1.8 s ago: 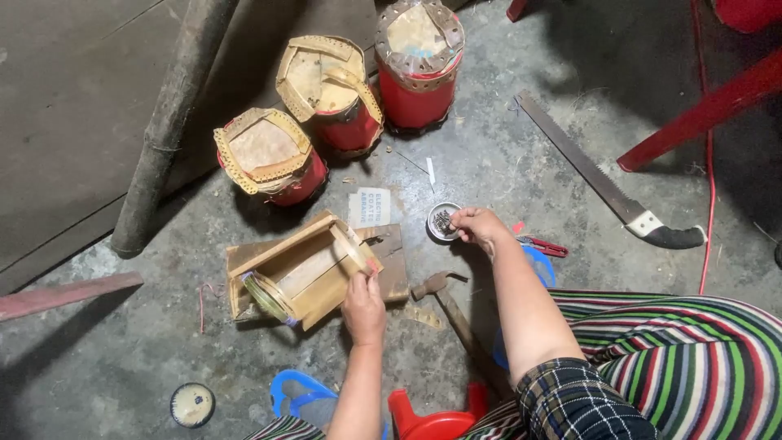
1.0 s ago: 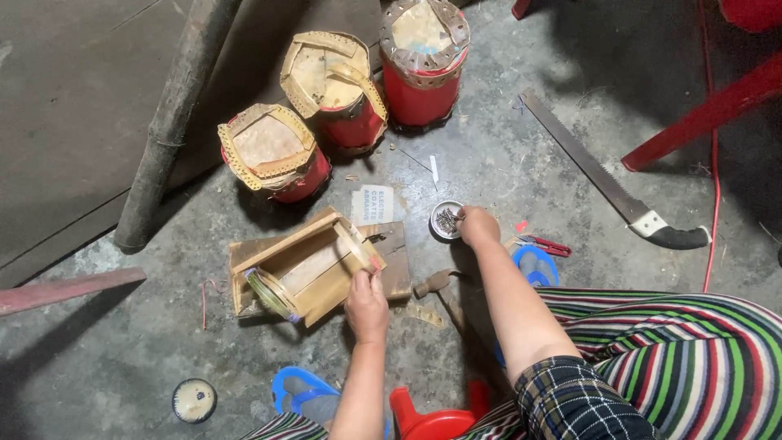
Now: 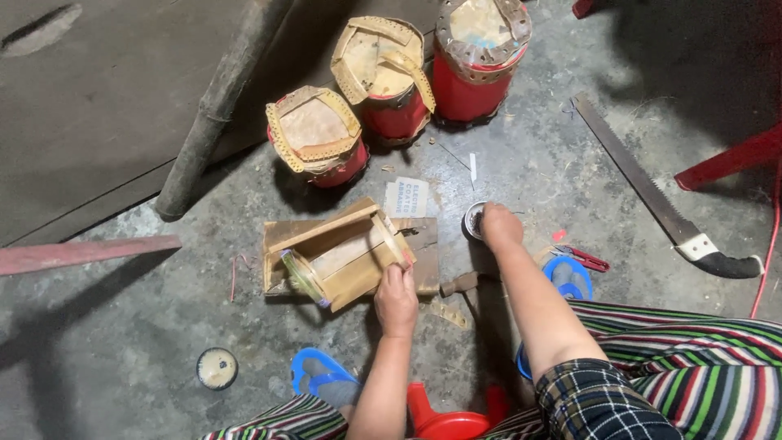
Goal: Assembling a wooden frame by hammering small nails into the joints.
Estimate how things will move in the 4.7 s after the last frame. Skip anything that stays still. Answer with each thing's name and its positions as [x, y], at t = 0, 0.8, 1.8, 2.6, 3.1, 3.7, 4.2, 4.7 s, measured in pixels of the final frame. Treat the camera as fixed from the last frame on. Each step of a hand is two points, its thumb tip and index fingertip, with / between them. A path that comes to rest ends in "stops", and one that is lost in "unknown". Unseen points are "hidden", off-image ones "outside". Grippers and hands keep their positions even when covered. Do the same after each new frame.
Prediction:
left hand: [409, 270]/[404, 273] [409, 270]/[402, 272] [413, 271]/[404, 271] [399, 265]/[398, 272] [395, 256]/[395, 257] stops
right hand: [489, 217]/[489, 217] [434, 226]/[432, 218] [403, 240]/[400, 234] [397, 244]/[397, 241] [396, 250]/[399, 245] [399, 242]/[400, 246] [399, 245]/[402, 248] [403, 247]/[401, 248]

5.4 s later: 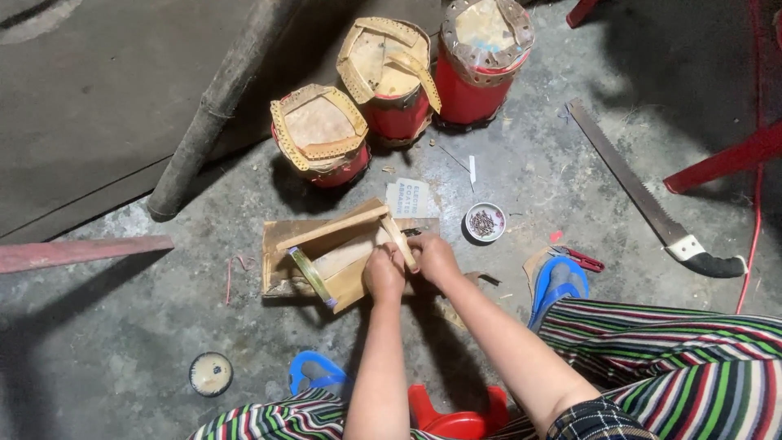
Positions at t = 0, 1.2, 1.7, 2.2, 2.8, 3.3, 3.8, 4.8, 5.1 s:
claw hammer with wooden handle: hidden hidden hidden [469, 291] [483, 268] [437, 261] [437, 253] [443, 242] [432, 242]
left hand: [397, 253]/[397, 255] [394, 250]/[397, 254] [404, 259]/[404, 261] [403, 258]/[404, 262] [405, 259]/[405, 259] [397, 249]/[403, 257] [396, 256]/[414, 275] [401, 248]/[400, 249] [388, 243]/[401, 248]
right hand: [414, 252]/[404, 245] [411, 274]/[420, 270] [411, 280]/[422, 276] [464, 299]/[478, 283] [468, 283]/[483, 269] [423, 277]/[432, 266] [423, 268]/[423, 233] [402, 273]/[431, 234] [398, 270]/[418, 225]

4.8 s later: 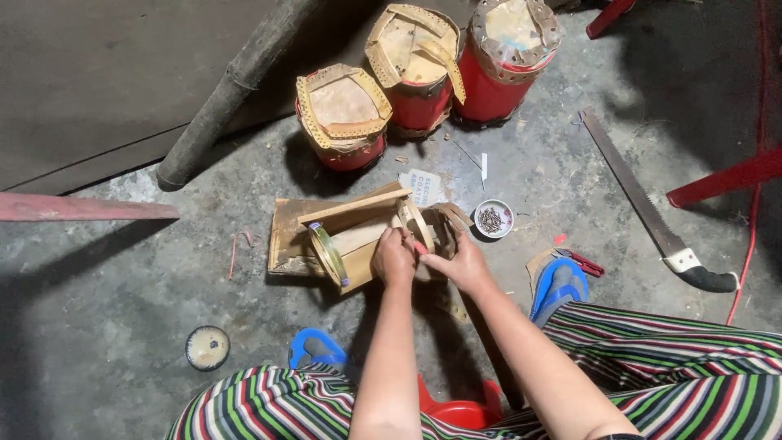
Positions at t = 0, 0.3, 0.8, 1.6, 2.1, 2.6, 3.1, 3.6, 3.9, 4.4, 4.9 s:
claw hammer with wooden handle: [455, 235] [444, 233] [438, 238] [460, 232] [449, 240] stops
right hand: [413, 261]/[442, 226] [409, 258]/[431, 216] [412, 266]/[429, 227] [448, 243]/[459, 233] [435, 258]/[445, 236] [433, 265]/[439, 244] [435, 265]/[441, 242] [430, 262]/[439, 242] [428, 255]/[441, 244] [426, 265]/[431, 244] [432, 263]/[443, 257]

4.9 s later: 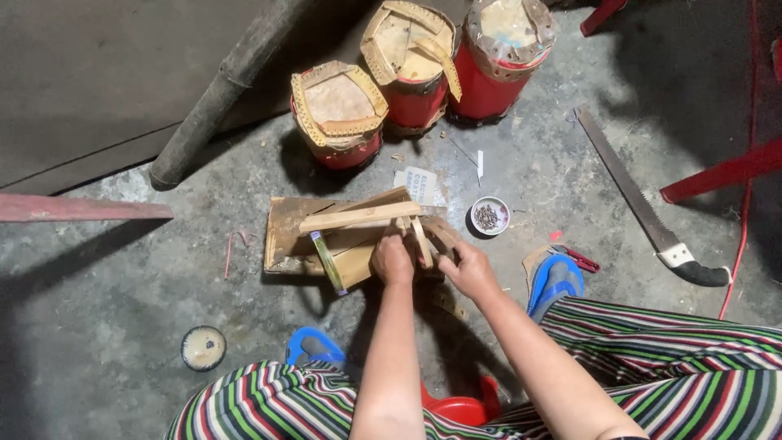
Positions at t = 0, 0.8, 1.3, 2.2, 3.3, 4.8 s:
left hand: [401, 235]/[401, 243] [403, 239]/[404, 244] [400, 239]/[405, 246] [413, 257]/[409, 253] [419, 264]/[413, 263] [428, 262]/[420, 258]
right hand: [429, 260]/[440, 254] [429, 251]/[434, 223] [429, 265]/[436, 244] [435, 257]/[439, 228] [440, 257]/[446, 236] [437, 258]/[441, 238]

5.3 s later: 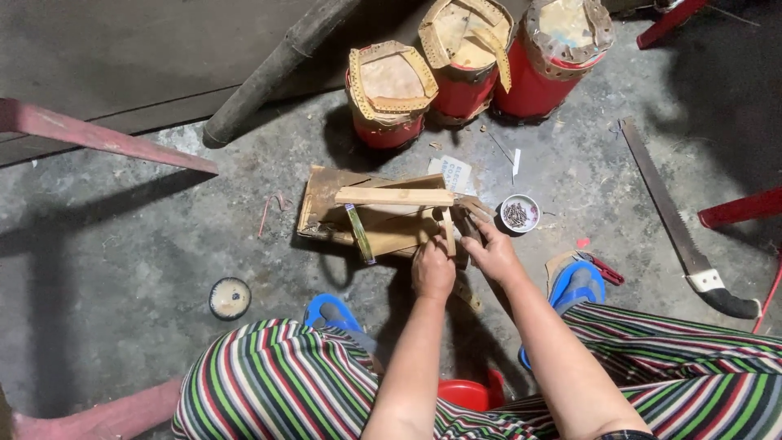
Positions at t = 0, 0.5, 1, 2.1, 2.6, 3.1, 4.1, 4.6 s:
claw hammer with wooden handle: [473, 221] [480, 232] [476, 227] [489, 239] [488, 238] [488, 238] [494, 283] [497, 311]
right hand: [465, 238]/[472, 220] [473, 226]/[473, 227] [468, 221]/[466, 226] [480, 239]/[494, 233] [478, 240]/[492, 233] [477, 241]/[485, 234] [488, 291]/[496, 285] [442, 232]/[448, 225]

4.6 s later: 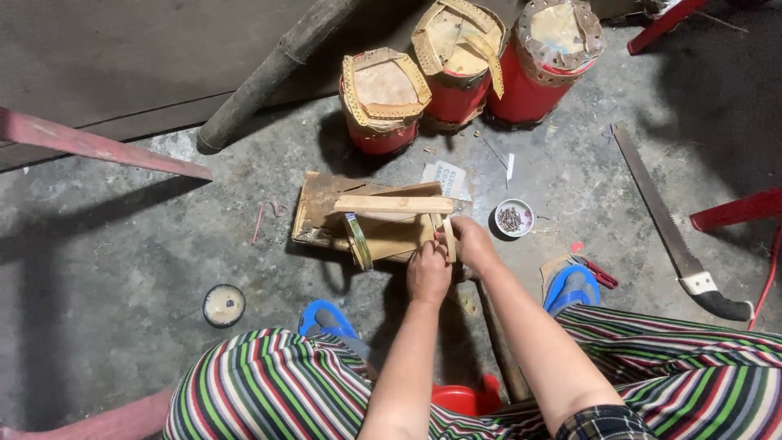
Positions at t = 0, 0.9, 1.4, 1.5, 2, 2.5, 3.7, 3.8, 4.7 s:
claw hammer with wooden handle: [491, 315] [491, 315] [492, 289] [489, 290] [503, 258] [464, 233] [480, 238] stops
right hand: [435, 237]/[442, 230] [445, 223]/[444, 228] [478, 263]/[495, 271] [449, 295]/[474, 283] [488, 267]/[500, 260] [457, 241]/[465, 222] [473, 254]/[484, 232] [472, 253]/[484, 232] [466, 250]/[481, 231]

